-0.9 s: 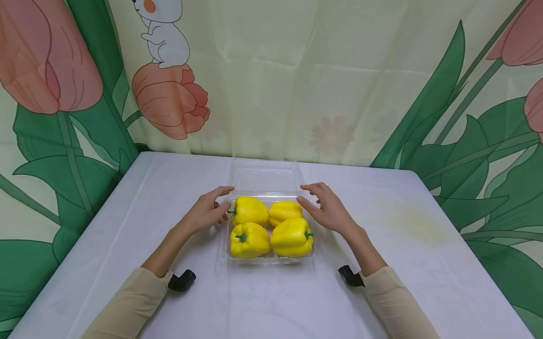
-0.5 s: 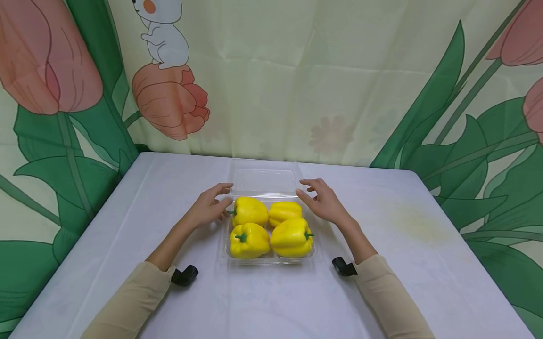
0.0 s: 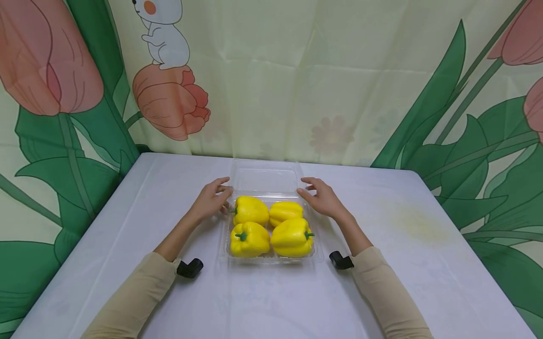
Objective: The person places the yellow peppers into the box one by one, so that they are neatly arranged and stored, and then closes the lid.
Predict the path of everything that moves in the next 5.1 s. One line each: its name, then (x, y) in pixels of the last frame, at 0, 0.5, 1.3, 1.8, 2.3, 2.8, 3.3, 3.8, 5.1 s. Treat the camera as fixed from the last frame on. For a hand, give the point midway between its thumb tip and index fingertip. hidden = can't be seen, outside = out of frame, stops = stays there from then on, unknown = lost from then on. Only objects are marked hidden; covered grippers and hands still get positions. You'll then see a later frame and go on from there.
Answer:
clear plastic clamshell box: (269, 213) (270, 211) (271, 205) (272, 201) (273, 196) (274, 201) (275, 209) (275, 210) (273, 214)
left hand: (233, 185) (235, 186) (235, 178) (235, 175) (234, 174) (227, 176) (229, 180) (229, 198) (229, 222)
right hand: (303, 186) (306, 183) (315, 171) (316, 169) (318, 174) (321, 184) (328, 187) (328, 200) (322, 226)

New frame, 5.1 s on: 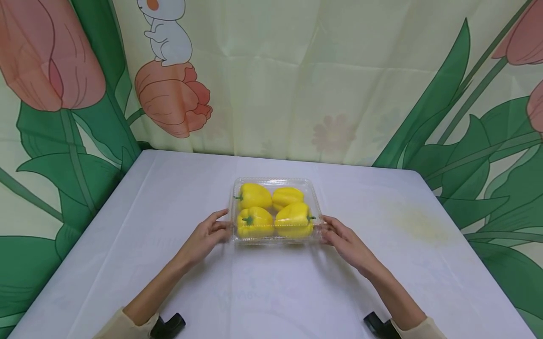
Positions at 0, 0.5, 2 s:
left hand: (231, 220) (233, 231) (235, 245)
right hand: (324, 224) (321, 236) (321, 244)

